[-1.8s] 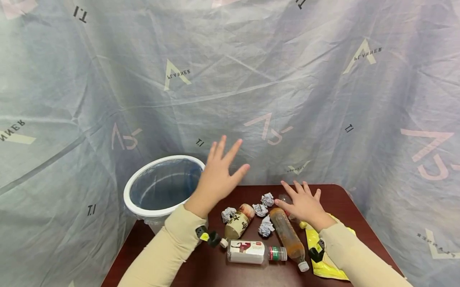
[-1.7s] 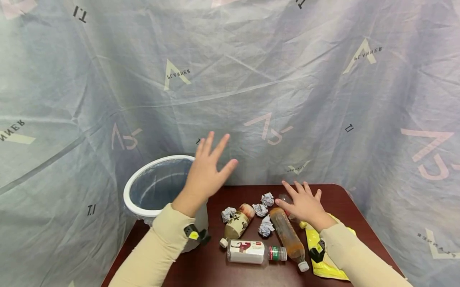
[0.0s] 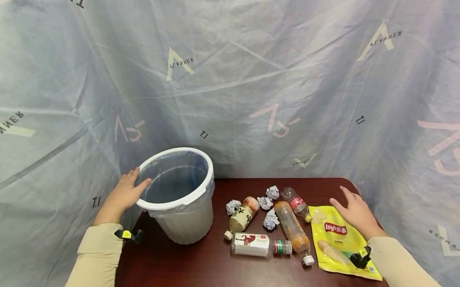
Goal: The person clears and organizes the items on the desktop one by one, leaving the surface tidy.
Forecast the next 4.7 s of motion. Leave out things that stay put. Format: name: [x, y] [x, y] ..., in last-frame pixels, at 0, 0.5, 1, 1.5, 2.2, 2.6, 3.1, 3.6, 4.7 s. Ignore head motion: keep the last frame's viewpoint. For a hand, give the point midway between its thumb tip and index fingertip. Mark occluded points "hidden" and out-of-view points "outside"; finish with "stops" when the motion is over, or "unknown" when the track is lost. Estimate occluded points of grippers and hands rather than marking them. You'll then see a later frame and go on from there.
white trash bin with liner: [179, 195] [183, 194] [185, 193] [186, 193] stops
yellow Lay's chip bag: [340, 242] [340, 242] [337, 239] [338, 237] [340, 225] [337, 205] [330, 183] [318, 171] [285, 149]
left hand: [143, 173] [149, 172] [152, 171] stops
right hand: [337, 194] [359, 219] [354, 235] [353, 242] [357, 225] [355, 201] [347, 177] [337, 163] [301, 137]

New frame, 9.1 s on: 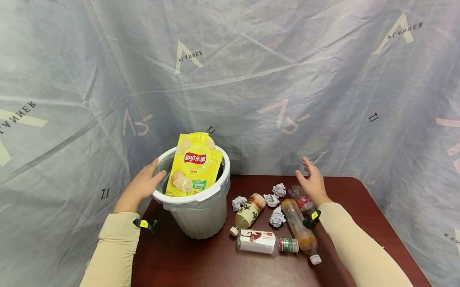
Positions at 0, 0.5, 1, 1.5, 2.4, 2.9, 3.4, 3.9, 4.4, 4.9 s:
small clear bottle with red label: [303, 202] [303, 202] [303, 200] [305, 197] [286, 161] [258, 145] [230, 139] [212, 141] hidden hidden
right hand: [300, 164] [307, 183] [303, 197] [306, 194] [285, 156] [257, 140] [227, 136] [209, 139] [208, 133] [230, 133]

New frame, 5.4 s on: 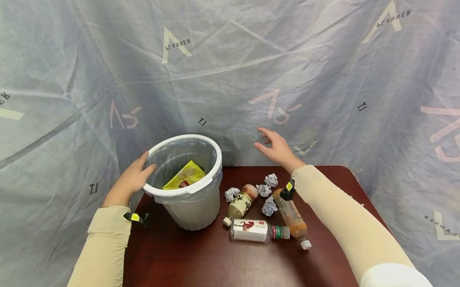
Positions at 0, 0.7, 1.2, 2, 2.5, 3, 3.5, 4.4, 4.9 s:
orange-tinted bottle with white cap: [291, 217] [291, 217] [291, 217] [290, 211] [292, 200] [287, 191] [278, 179] [248, 154] [228, 149]
right hand: [257, 136] [290, 171] [291, 191] [287, 198] [289, 184] [286, 171] [274, 161] [244, 137] [222, 127]

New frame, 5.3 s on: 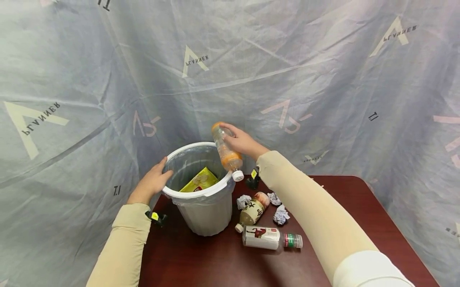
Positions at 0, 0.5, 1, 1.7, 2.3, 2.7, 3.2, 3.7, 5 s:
orange-tinted bottle with white cap: [227, 150] [211, 151] [197, 181] hidden hidden hidden hidden hidden hidden
clear bottle with white and red label: [269, 238] [269, 238] [269, 238] [269, 238] [269, 238] [269, 238] [268, 237] [268, 236] [268, 179]
right hand: [221, 130] [210, 129] [220, 131] [263, 136] [282, 180] [283, 207] [277, 228] [274, 234] [278, 179]

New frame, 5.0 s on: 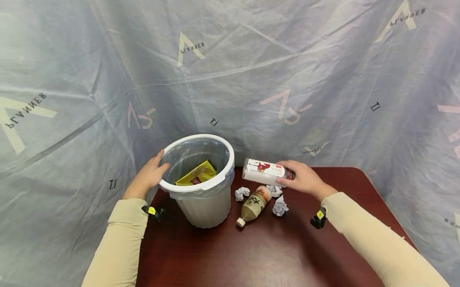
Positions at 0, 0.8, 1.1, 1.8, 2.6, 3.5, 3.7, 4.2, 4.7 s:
clear bottle with white and red label: [267, 172] [225, 141] [211, 138] [217, 166] stops
right hand: [277, 173] [234, 139] [218, 137] [208, 132] [249, 138] [259, 176] [256, 185] [256, 208] [256, 206]

